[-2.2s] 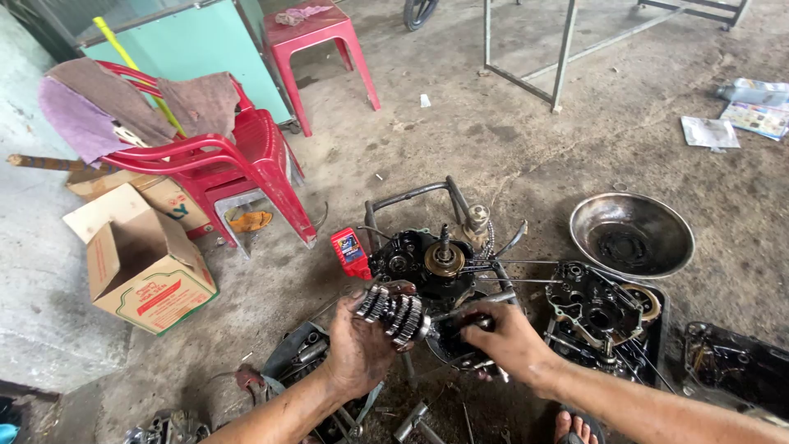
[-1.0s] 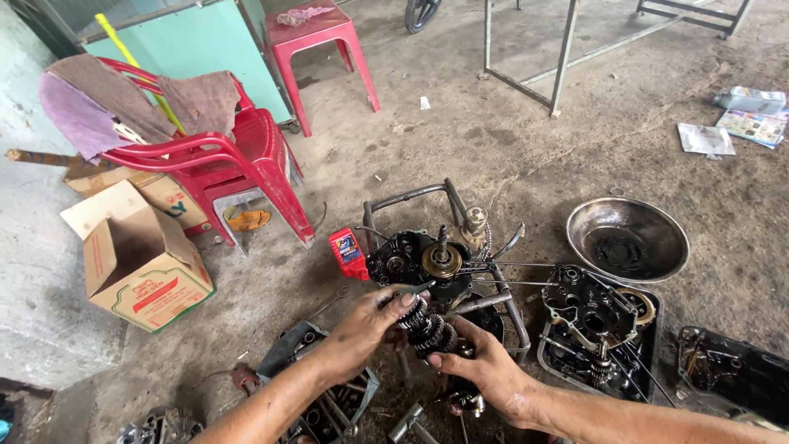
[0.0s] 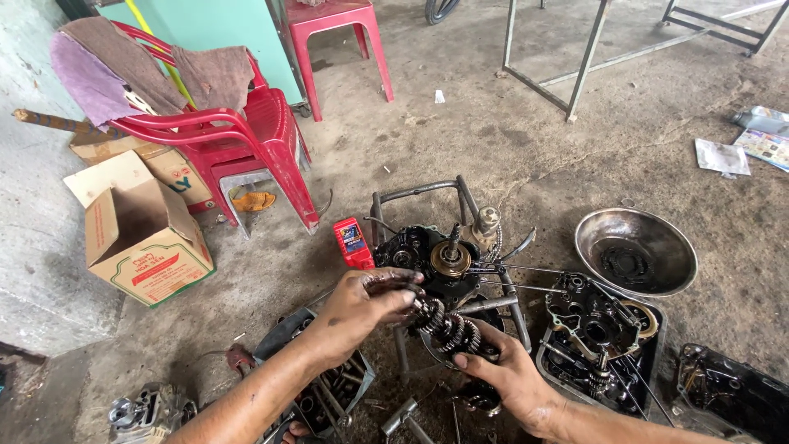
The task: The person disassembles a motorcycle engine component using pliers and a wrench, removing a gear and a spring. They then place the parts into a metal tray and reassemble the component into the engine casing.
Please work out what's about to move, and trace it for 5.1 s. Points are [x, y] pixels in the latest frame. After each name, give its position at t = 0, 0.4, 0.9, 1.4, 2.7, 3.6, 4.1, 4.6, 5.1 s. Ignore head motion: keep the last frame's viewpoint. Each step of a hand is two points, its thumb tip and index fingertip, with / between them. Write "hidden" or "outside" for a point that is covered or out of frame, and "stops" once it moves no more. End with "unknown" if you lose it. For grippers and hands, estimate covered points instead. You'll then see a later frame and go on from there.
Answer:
splined transmission shaft with gears: [441, 326] [436, 328] [441, 321] [403, 302] [430, 306] [561, 350] [584, 345] [550, 358] [494, 374]
transmission shaft with stacked gears: [464, 335] [462, 339] [465, 331] [465, 322] [469, 324] [603, 380] [598, 374] [604, 376] [604, 376]
black gear shift drum: [477, 396] [483, 400] [489, 399] [493, 388] [491, 381] [598, 412] [585, 404] [568, 387] [543, 397]
left hand: [409, 297]/[419, 283] [436, 357]/[429, 308] [405, 310]/[421, 288] [405, 308]/[414, 291] [443, 322]/[440, 298] [576, 363]/[573, 360] [599, 346]/[591, 341] [554, 364]/[551, 352] [490, 388]/[498, 374]
right hand: [457, 358]/[478, 327] [458, 364]/[454, 332] [462, 355]/[479, 324] [471, 341]/[472, 322] [465, 351]/[477, 303] [597, 383]/[597, 374] [596, 373]/[601, 368] [551, 387]/[562, 371] [539, 381]/[539, 384]

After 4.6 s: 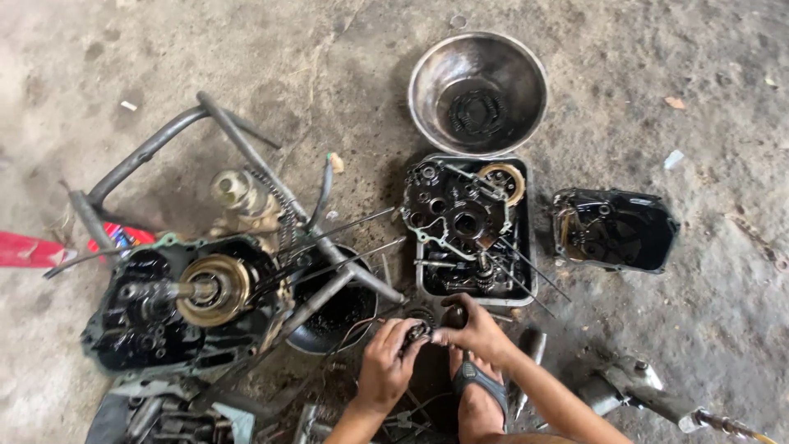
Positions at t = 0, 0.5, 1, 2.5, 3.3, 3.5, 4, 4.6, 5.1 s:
splined transmission shaft with gears: [417, 331] [364, 377] [358, 386] [436, 366] [439, 333] [456, 336] [478, 339] [482, 344] [485, 338]
black gear shift drum: [455, 316] [434, 332] hidden [448, 286] stops
dark steel gear: hidden hidden hidden hidden [416, 335] [421, 336] [411, 334] [419, 331] [438, 300]
left hand: [423, 337]/[416, 321] [364, 399]/[369, 376] [362, 397]/[357, 374] [441, 377]/[435, 352] [421, 353]/[404, 328] [428, 355]/[417, 325] [416, 342]/[411, 316] [429, 342]/[418, 326] [457, 284]/[452, 252]
right hand: [434, 341]/[443, 303] [422, 329]/[426, 325] [413, 422]/[420, 406] [434, 367]/[421, 328] [458, 321]/[451, 323] [472, 322]/[468, 332] [498, 326]/[490, 330] [503, 330]/[495, 333] [504, 324]/[494, 326]

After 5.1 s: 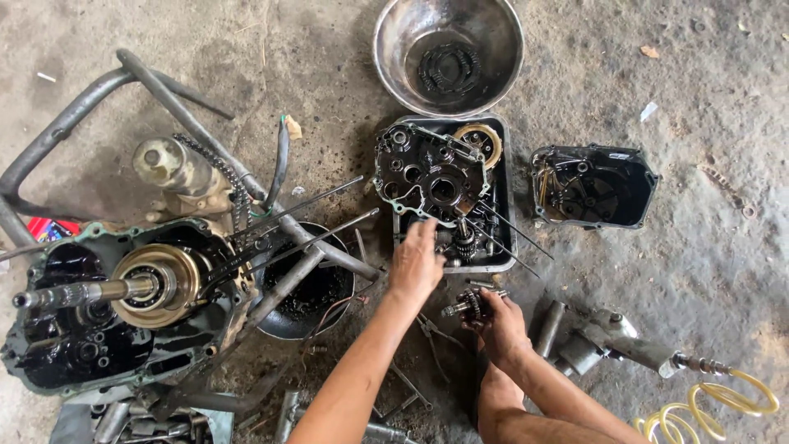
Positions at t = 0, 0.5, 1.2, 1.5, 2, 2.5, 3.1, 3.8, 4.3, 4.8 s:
splined transmission shaft with gears: [469, 306] [452, 303] [418, 305] [398, 310] [398, 306] [402, 303] [413, 304] [420, 308] [423, 311] [426, 312]
dark steel gear: [418, 272] [437, 235] stops
dark steel gear: hidden hidden hidden [399, 310] [402, 304] [407, 299] [418, 301] [423, 303] [427, 307] [428, 307]
metal snap ring pliers: [430, 331] [430, 331] [430, 331] [428, 328] [448, 331] [436, 337] [444, 338] [448, 340] [450, 344] [453, 346]
left hand: [437, 254]/[430, 221] [444, 312]/[438, 290] [423, 314]/[412, 291] [390, 313]/[387, 300] [388, 312]/[386, 305] [390, 307]/[393, 316] [412, 315]/[411, 307] [423, 321]/[420, 311] [426, 329]/[422, 314] [430, 329]/[425, 315]
right hand: [488, 291]/[477, 293] [477, 283]/[458, 288] [416, 317]/[421, 279] [423, 329]/[426, 293] [444, 346]/[462, 342] [437, 351]/[439, 344] [453, 352]/[432, 351] [460, 360]/[434, 354] [469, 376]/[467, 370] [471, 357]/[466, 359]

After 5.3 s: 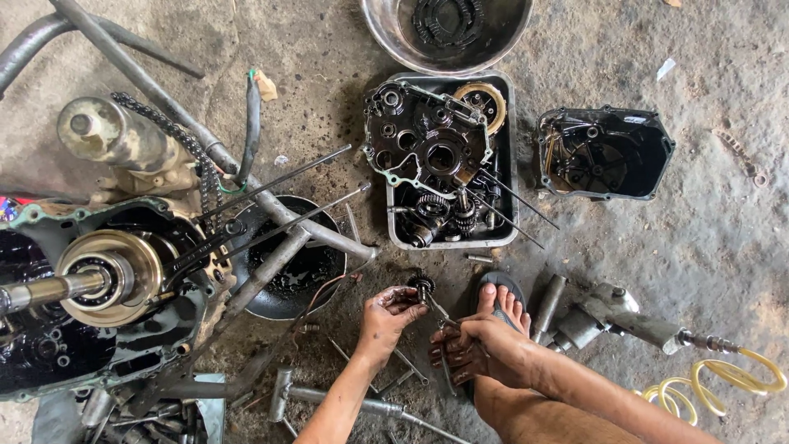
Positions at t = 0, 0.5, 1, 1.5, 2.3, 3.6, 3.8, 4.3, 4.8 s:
right hand: [471, 338]/[467, 331] [465, 319]/[493, 292] [467, 328]/[487, 296] [466, 327]/[472, 307] [453, 337]/[440, 347] [452, 339]/[450, 348] [453, 338]/[448, 348] [453, 337]/[460, 338] [455, 342]/[454, 353]

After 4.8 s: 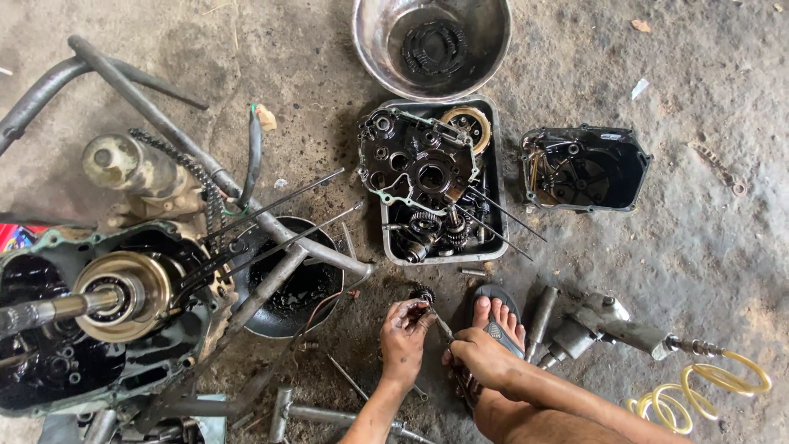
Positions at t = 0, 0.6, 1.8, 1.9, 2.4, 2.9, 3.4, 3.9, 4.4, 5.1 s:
splined transmission shaft with gears: [419, 303] [416, 293] [418, 313] [415, 318] [412, 316] [402, 296] [396, 291] [392, 290] [420, 305] [466, 278]
dark steel gear: [422, 296] [419, 288] [416, 319] [413, 322] [407, 311] [403, 293] [401, 290] [397, 288] [413, 306] [410, 277]
metal snap ring pliers: [448, 333] [466, 323] [443, 311] [446, 313] [451, 314] [447, 322] [442, 325] [441, 325] [457, 283] [534, 271]
left hand: [433, 316]/[424, 304] [423, 297]/[418, 293] [421, 288]/[420, 282] [410, 302]/[403, 293] [421, 311]/[399, 299] [405, 303]/[395, 282] [394, 298]/[390, 284] [392, 296]/[384, 285] [400, 305]/[404, 299] [426, 278]/[420, 264]
right hand: [452, 352]/[452, 362] [475, 344]/[468, 349] [447, 303]/[436, 315] [449, 308]/[439, 319] [450, 326]/[459, 322] [445, 333]/[451, 336] [445, 341]/[431, 345] [446, 340]/[437, 341] [440, 317]/[461, 314] [502, 292]/[512, 295]

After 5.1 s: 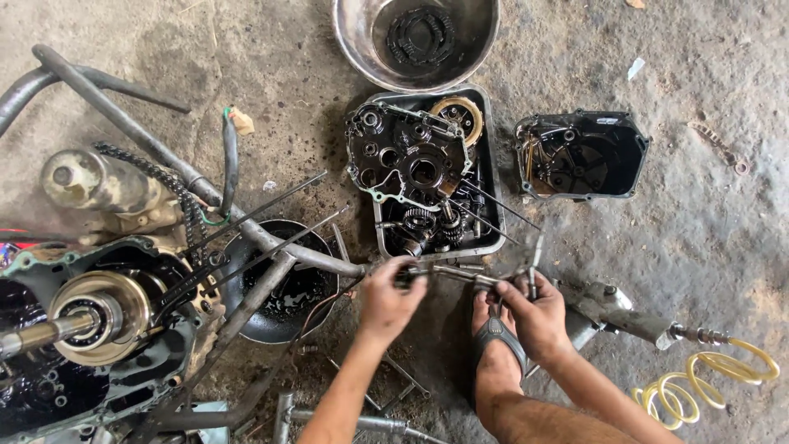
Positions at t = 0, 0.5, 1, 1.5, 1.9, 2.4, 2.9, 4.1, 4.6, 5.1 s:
splined transmission shaft with gears: [462, 275] [455, 274] [410, 303] [387, 300] [387, 301] [388, 301] [391, 301] [407, 310] stops
dark steel gear: [406, 276] [422, 259] [437, 243] stops
metal snap ring pliers: [533, 265] [515, 270] [466, 274] [434, 316] [424, 326] [423, 325] [424, 324] [434, 334] stops
left hand: [421, 277]/[415, 263] [427, 268]/[436, 272] [416, 312]/[411, 297] [384, 302]/[387, 305] [388, 301]/[383, 293] [400, 301]/[389, 294] [402, 300]/[391, 294] [421, 326]/[402, 312] stops
right hand: [501, 287]/[511, 290] [493, 284]/[499, 281] [445, 302]/[463, 300] [435, 327]/[445, 335] [433, 345]/[413, 348] [432, 340]/[411, 345] [435, 339]/[415, 340] [439, 353]/[451, 356] [441, 350]/[448, 356] [443, 343]/[437, 350]

